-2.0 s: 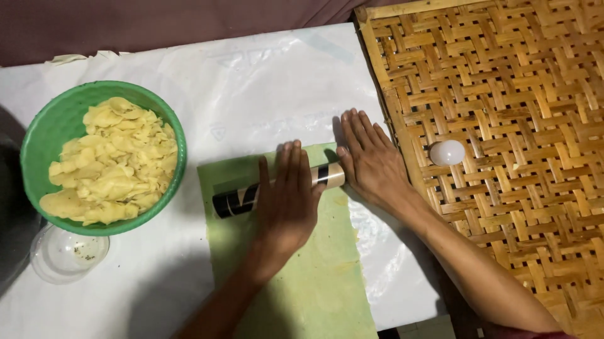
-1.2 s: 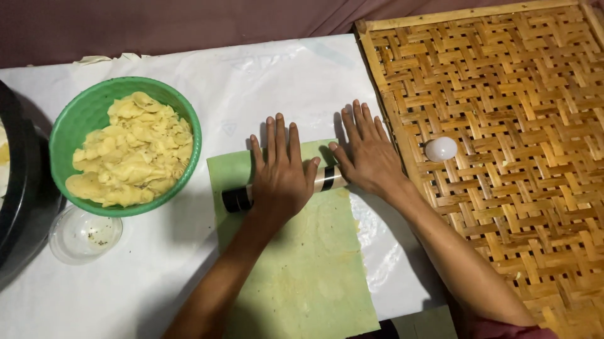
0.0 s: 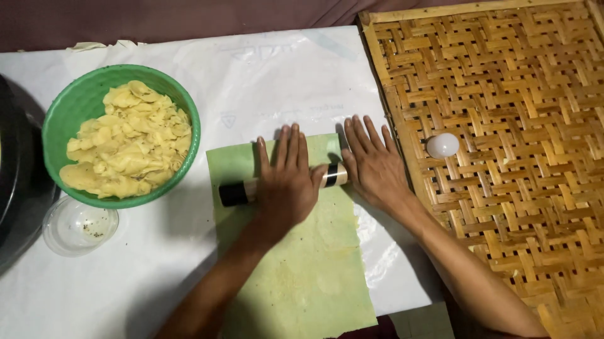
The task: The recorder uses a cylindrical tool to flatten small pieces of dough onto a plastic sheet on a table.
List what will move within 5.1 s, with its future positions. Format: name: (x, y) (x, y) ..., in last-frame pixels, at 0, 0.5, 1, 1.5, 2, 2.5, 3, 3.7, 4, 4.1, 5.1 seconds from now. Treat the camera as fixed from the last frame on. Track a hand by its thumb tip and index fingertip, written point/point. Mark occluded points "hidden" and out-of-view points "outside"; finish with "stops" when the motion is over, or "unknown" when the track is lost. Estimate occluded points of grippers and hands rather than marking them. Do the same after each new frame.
black and tan striped rolling pin: (306, 181) (312, 195) (298, 182) (284, 183) (285, 182) (287, 180) (274, 156) (289, 159) (292, 169) (295, 167) (298, 171)
small yellow dough piece: hidden hidden hidden hidden hidden hidden (308, 79) (329, 162) hidden hidden hidden
left hand: (332, 169)/(305, 136) (336, 206)/(317, 165) (321, 194)/(303, 167) (280, 173)/(271, 164) (282, 176)/(273, 166) (284, 177)/(276, 165) (286, 171)/(268, 150) (297, 172)/(280, 153) (302, 182)/(294, 159) (303, 180)/(296, 157) (309, 180)/(305, 149)
right hand: (341, 154)/(345, 123) (350, 184)/(359, 146) (343, 167)/(352, 137) (177, 125)/(186, 122) (174, 130)/(170, 120) (173, 135)/(181, 132) (305, 80)/(299, 56) (335, 178)/(333, 174) (346, 194)/(339, 182) (351, 194)/(348, 190) (340, 161)/(350, 128)

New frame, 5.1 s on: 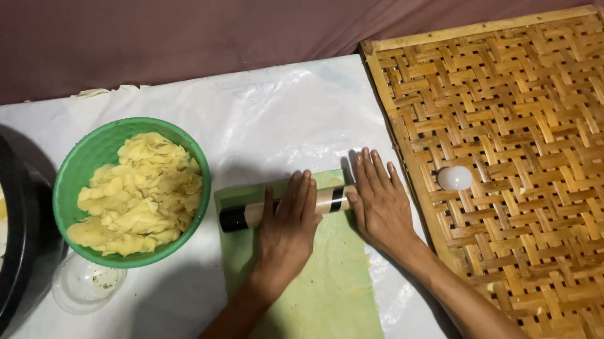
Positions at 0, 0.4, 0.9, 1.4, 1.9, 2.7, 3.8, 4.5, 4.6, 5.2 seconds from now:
black and tan striped rolling pin: (307, 204) (304, 187) (304, 163) (298, 163) (307, 214) (309, 197) (314, 205) (314, 195) (313, 195) (307, 197)
left hand: (319, 212)/(313, 182) (325, 179)/(306, 146) (321, 132)/(295, 101) (315, 178)/(308, 147) (322, 229)/(318, 203) (329, 194)/(313, 163) (335, 201)/(319, 170) (337, 188)/(318, 158) (333, 184)/(315, 155) (328, 191)/(307, 158)
right hand: (350, 193)/(358, 157) (345, 158)/(352, 125) (340, 113)/(347, 85) (341, 127)/(347, 105) (355, 202)/(361, 182) (349, 190)/(359, 156) (355, 182)/(357, 159) (353, 173)/(358, 152) (350, 175)/(357, 153) (347, 183)/(358, 154)

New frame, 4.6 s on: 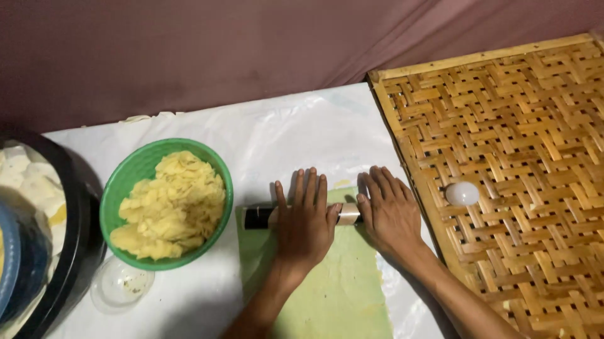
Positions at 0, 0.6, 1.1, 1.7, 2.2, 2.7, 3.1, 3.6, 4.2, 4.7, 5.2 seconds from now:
black and tan striped rolling pin: (323, 215) (317, 217) (322, 233) (334, 214) (322, 181) (317, 176) (319, 159) (322, 152) (267, 303) (251, 307) (232, 313)
light green plastic sheet: (313, 284) (313, 284) (313, 284) (313, 284) (313, 284) (313, 284) (313, 284) (313, 284) (335, 263) (349, 266) (349, 266)
left hand: (341, 205)/(324, 177) (337, 212)/(317, 180) (308, 249)/(318, 223) (338, 218)/(323, 192) (333, 153)/(313, 124) (334, 150)/(315, 122) (328, 111)/(306, 90) (331, 163)/(324, 136) (275, 320)/(260, 309) (262, 317)/(245, 302) (248, 319)/(223, 310)
right hand: (357, 196)/(364, 175) (354, 204)/(365, 176) (357, 241)/(380, 217) (365, 217)/(371, 193) (353, 153)/(361, 130) (350, 149)/(359, 127) (352, 107)/(363, 95) (408, 176)/(400, 176) (386, 169)/(382, 169) (304, 183)/(306, 165) (203, 200)/(210, 179)

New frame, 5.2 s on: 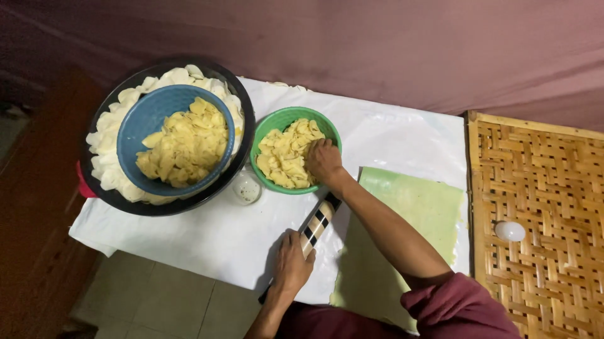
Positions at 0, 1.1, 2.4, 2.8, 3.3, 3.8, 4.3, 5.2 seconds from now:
black and tan striped rolling pin: (305, 242) (311, 242) (322, 227) (330, 235) (353, 232) (367, 217) (368, 217) (380, 200)
small yellow dough piece: hidden (338, 154) (378, 208) stops
left hand: (314, 251)/(299, 237) (322, 250)/(306, 238) (337, 231)/(322, 225) (344, 240)/(333, 236) (368, 242)/(354, 223) (369, 220)/(380, 210) (369, 226)/(368, 205) (389, 183)/(375, 161)
right hand: (307, 156)/(316, 143) (334, 153)/(326, 152) (384, 205)/(381, 196) (392, 188)/(387, 177) (425, 192)/(422, 179) (396, 220)/(402, 204) (390, 220)/(404, 202) (403, 182)/(409, 165)

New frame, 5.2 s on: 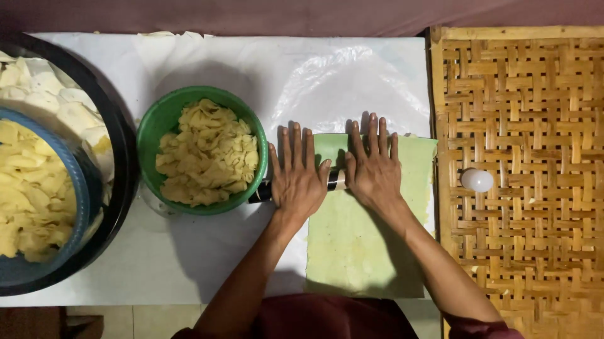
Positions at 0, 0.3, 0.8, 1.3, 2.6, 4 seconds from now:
black and tan striped rolling pin: (323, 183) (322, 181) (331, 193) (327, 199) (315, 200) (317, 154)
green plastic bowl of dough: (203, 150) (203, 150) (199, 149) (203, 118) (176, 91) (176, 91)
left hand: (330, 160)/(308, 130) (332, 158)/(303, 126) (280, 193)/(270, 182) (222, 173)/(236, 171) (309, 181)/(293, 158) (325, 138)/(309, 111)
right hand: (348, 153)/(354, 124) (344, 147)/(352, 118) (345, 176)/(354, 148) (352, 180)/(355, 155) (340, 183)/(350, 158) (335, 133)/(342, 105)

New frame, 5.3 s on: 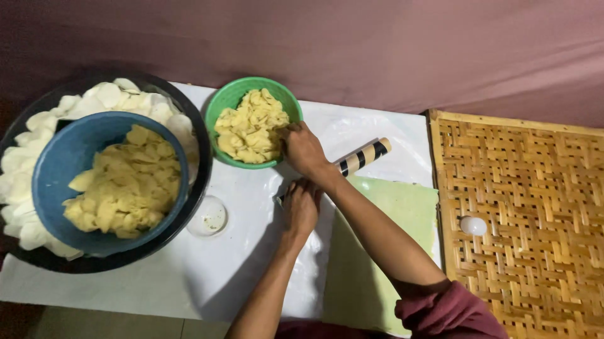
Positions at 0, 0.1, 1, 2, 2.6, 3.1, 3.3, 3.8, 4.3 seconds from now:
black and tan striped rolling pin: (335, 172) (332, 170) (330, 172) (325, 175) (349, 199) (359, 213) (361, 211) (358, 205) (358, 204)
left hand: (320, 191)/(315, 187) (317, 188)/(313, 184) (310, 197)/(311, 190) (318, 193)/(312, 175) (332, 221)/(327, 201) (340, 218)/(348, 202) (342, 217)/(350, 200) (349, 199)/(346, 172) (354, 197)/(342, 174)
right hand: (281, 152)/(281, 137) (267, 151)/(273, 140) (281, 143)/(282, 134) (359, 209)/(358, 208) (364, 222)/(362, 213) (376, 212)/(378, 199) (376, 216)/(380, 198) (373, 197)/(383, 178) (372, 197)/(381, 179)

